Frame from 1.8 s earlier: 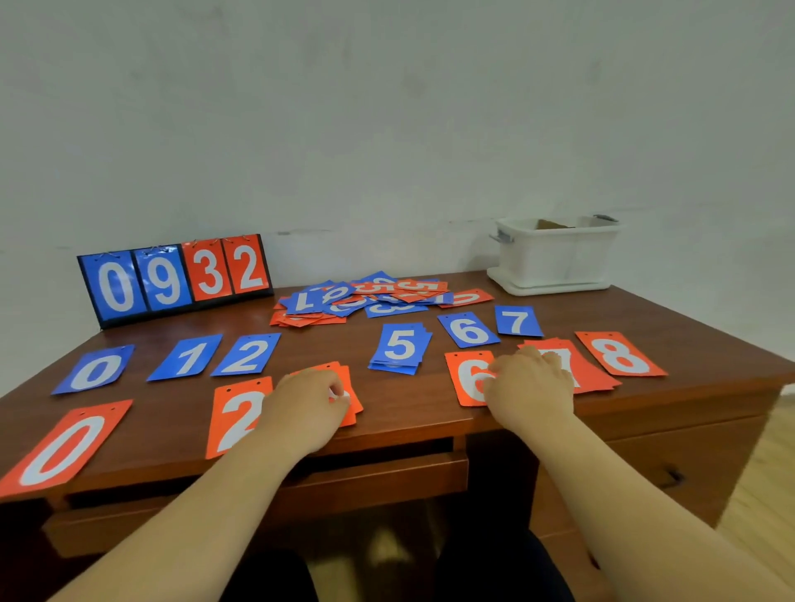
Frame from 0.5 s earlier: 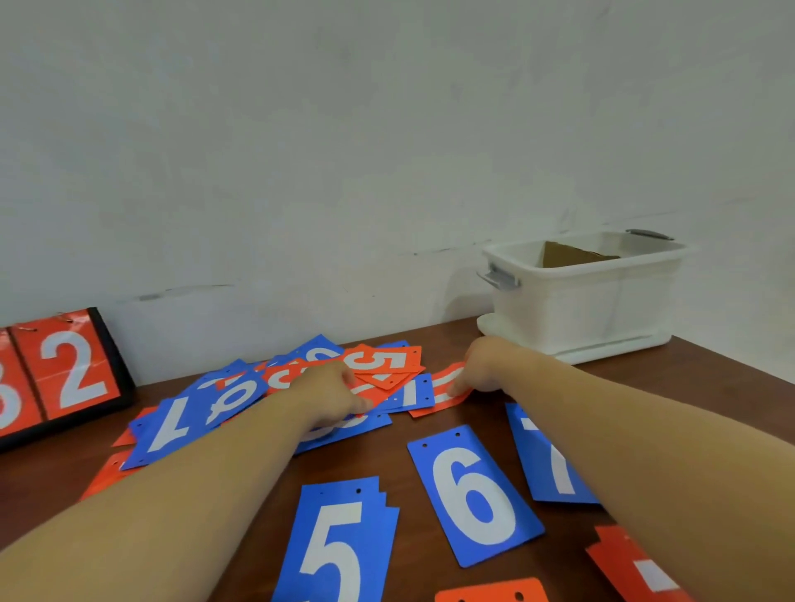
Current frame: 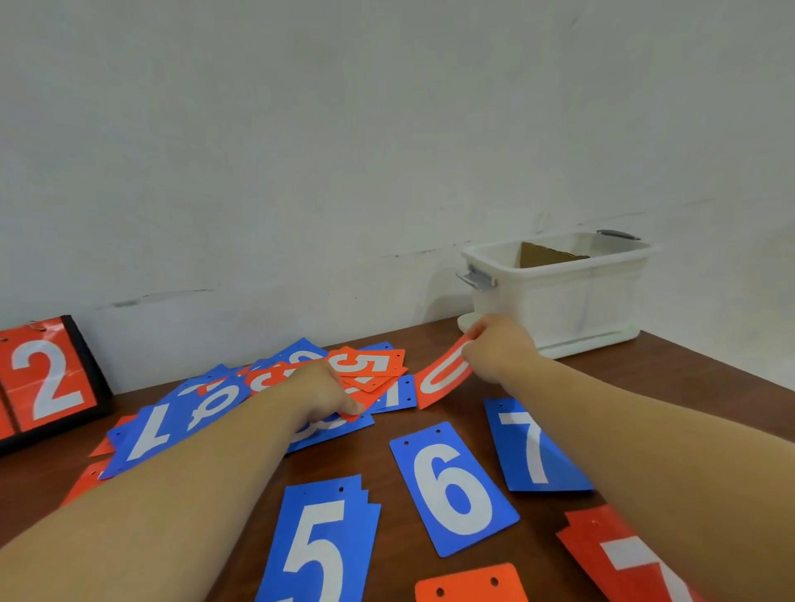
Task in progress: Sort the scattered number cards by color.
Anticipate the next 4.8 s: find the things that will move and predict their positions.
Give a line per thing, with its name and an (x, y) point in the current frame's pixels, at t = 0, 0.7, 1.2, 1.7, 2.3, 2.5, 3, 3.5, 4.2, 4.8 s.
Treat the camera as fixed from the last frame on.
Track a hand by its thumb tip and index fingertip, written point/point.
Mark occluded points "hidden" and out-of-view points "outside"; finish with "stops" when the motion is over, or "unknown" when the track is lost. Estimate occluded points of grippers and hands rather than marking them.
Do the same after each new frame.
red 0 card: (446, 370) (412, 321) outside outside hidden hidden hidden hidden hidden hidden
red 7 card: (363, 396) (250, 381) hidden hidden hidden hidden hidden hidden outside outside
left hand: (362, 407)/(343, 390) (247, 393)/(263, 362) outside outside unknown
right hand: (474, 349)/(471, 341) (452, 320)/(440, 290) (84, 567)/(30, 527) outside unknown

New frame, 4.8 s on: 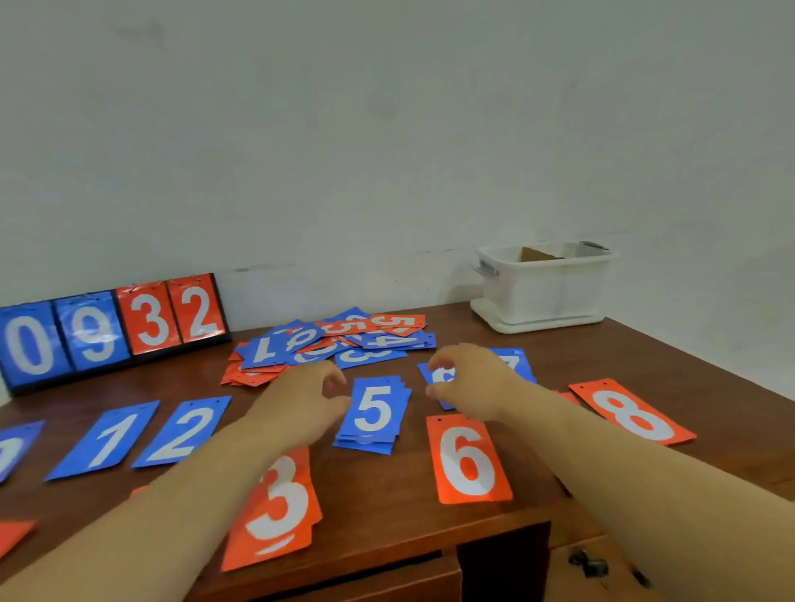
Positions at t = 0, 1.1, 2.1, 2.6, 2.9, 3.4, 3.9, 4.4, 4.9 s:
blue 1 card: (263, 351) (269, 343) (260, 333) (374, 336) (418, 351) (461, 368) (341, 379) (101, 398) (125, 434)
blue 8 card: (301, 338) (305, 342) (349, 311) (487, 323) (504, 333) (530, 347) (552, 360) stops
left hand: (350, 400)/(347, 384) (289, 356)/(278, 347) (244, 353)/(250, 325) (361, 364)/(368, 337) (404, 367)/(413, 339) (440, 383)/(455, 364) (309, 349)/(309, 329) (66, 436)/(88, 403) (103, 434)/(103, 409)
right hand: (430, 387)/(429, 367) (315, 345)/(322, 345) (386, 319)/(375, 303) (528, 330)/(514, 321) unknown

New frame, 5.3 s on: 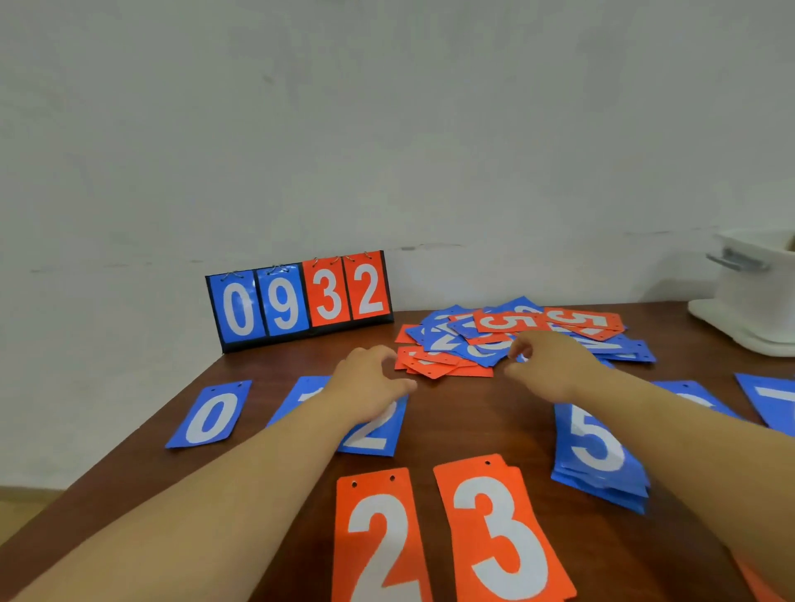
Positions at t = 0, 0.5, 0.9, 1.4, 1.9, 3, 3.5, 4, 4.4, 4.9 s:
red 4 card: hidden (464, 369) (467, 369) (463, 376) (459, 374) (440, 311) (370, 317) (341, 422) (483, 486) (600, 537)
blue 3 card: (552, 361) (535, 360) (510, 374) (487, 392) (486, 393) (515, 341) (501, 355) (499, 414) (681, 501) (751, 499)
left hand: (415, 379)/(397, 353) (443, 374)/(440, 365) (455, 368)/(450, 356) (451, 389)/(444, 375) (447, 384)/(432, 362) (414, 337)/(407, 297) (361, 346)/(354, 335) (266, 410)/(276, 396) (440, 487)/(466, 456) (626, 543)/(643, 499)
right hand: (508, 367)/(511, 359) (531, 365)/(536, 349) (513, 378)/(501, 372) (493, 380)/(500, 367) (495, 390)/(512, 355) (565, 323)/(556, 283) (537, 320)/(527, 291) (514, 378)/(517, 357) (711, 469)/(703, 421) outside

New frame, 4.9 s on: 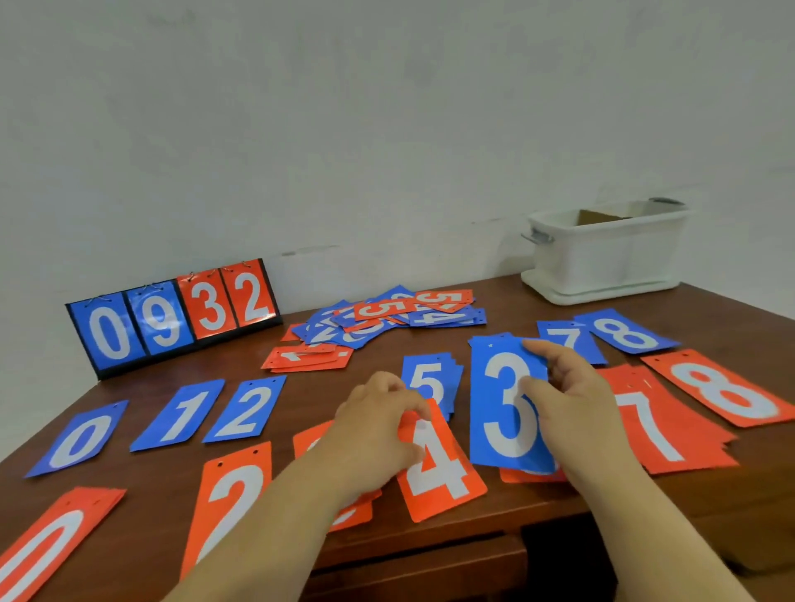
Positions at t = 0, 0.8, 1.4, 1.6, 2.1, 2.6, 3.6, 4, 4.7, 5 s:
blue 3 card: (511, 403) (344, 375) (336, 396) stops
red 1 card: (298, 357) (298, 357) (298, 357) (298, 357) (300, 357) (286, 348) (231, 399) (268, 464) (267, 456) (236, 462)
red 4 card: hidden hidden hidden hidden (330, 355) (332, 352) (344, 371) (389, 390) (300, 341) (267, 348)
left hand: (424, 452)/(435, 418) (316, 378)/(322, 341) (316, 375)/(310, 365) (286, 340)/(280, 332) (292, 359)/(280, 342) (252, 339)/(256, 328) (197, 372)/(197, 358) (248, 433)/(254, 405) (252, 420)/(249, 382) (207, 449)/(202, 390)
right hand: (527, 378)/(523, 343) (349, 350)/(353, 328) (345, 351)/(352, 337) (326, 346)/(331, 332) (317, 342)/(322, 343) (321, 323)/(309, 325) (367, 347)/(356, 332) (392, 348)/(360, 336) (292, 435)/(286, 404) (292, 433)/(278, 424)

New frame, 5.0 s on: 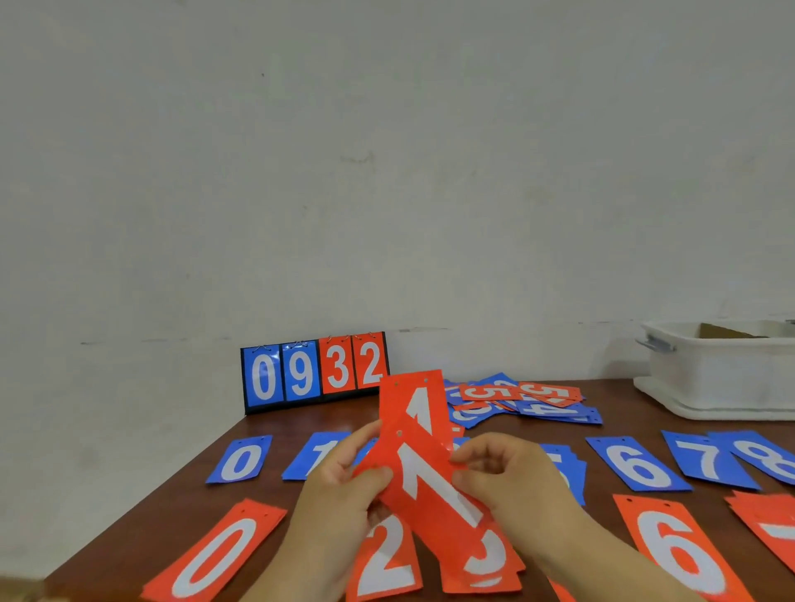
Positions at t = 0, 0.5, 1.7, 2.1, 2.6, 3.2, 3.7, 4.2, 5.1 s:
red 1 card: (429, 493) (370, 475) (304, 551) stops
red 4 card: (415, 407) (255, 490) (371, 465) (461, 473) (573, 556) (591, 571) stops
red 4 card: hidden (437, 432) (437, 432) (437, 432) (437, 432) (437, 432) (439, 431) (381, 405) (340, 396)
left hand: (392, 480)/(394, 429) (219, 518)/(222, 484) (328, 495)/(331, 465) (443, 503)/(446, 479) (506, 543)/(508, 531) (445, 447)/(422, 432) (444, 443)/(423, 416) (371, 403)/(369, 398) (331, 406)/(328, 395)
right hand: (459, 482)/(451, 470) (415, 459)/(398, 447) (377, 460)/(373, 437) (487, 467)/(479, 442) (576, 540)/(565, 527) (527, 446)/(528, 436) (468, 429)/(468, 423) (431, 421)/(430, 415) (387, 434)/(387, 414)

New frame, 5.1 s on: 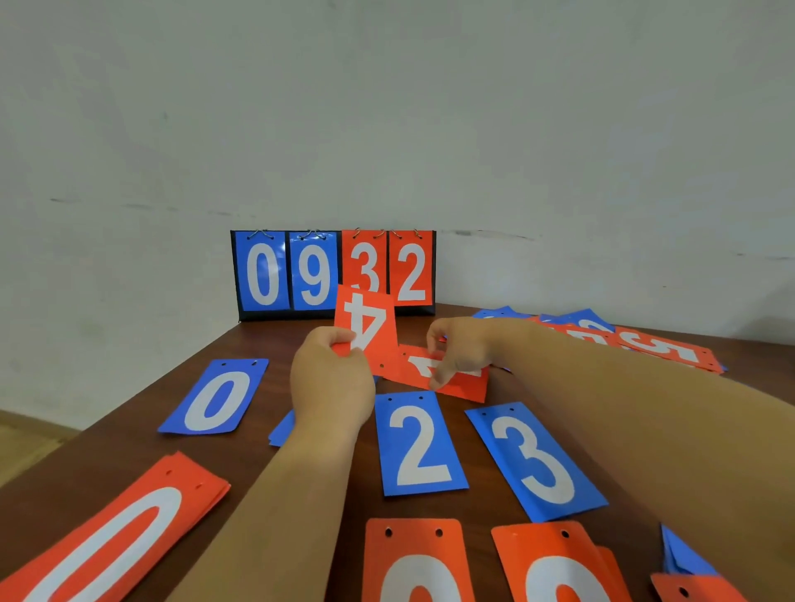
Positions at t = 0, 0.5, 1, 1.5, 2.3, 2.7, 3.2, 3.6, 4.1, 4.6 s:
red 4 card: (365, 328) (444, 284) (668, 359) outside outside stops
red 1 card: (437, 371) (543, 326) (677, 394) (722, 493) (393, 440) (314, 464) (312, 525) (312, 525) hidden hidden
left hand: (351, 342)/(347, 323) (413, 311)/(424, 290) (568, 347)/(612, 334) outside (414, 596)/(462, 577) outside/(265, 543) (500, 451)/(467, 399) (581, 396)/(542, 356) (588, 345)/(571, 334) (581, 341)/(578, 320)
right hand: (428, 385)/(429, 355) (581, 305)/(556, 302) outside outside outside/(627, 599) (511, 582)/(499, 540) (651, 474)/(644, 436) (724, 406)/(734, 388) (684, 355)/(687, 336) (702, 362)/(698, 329)

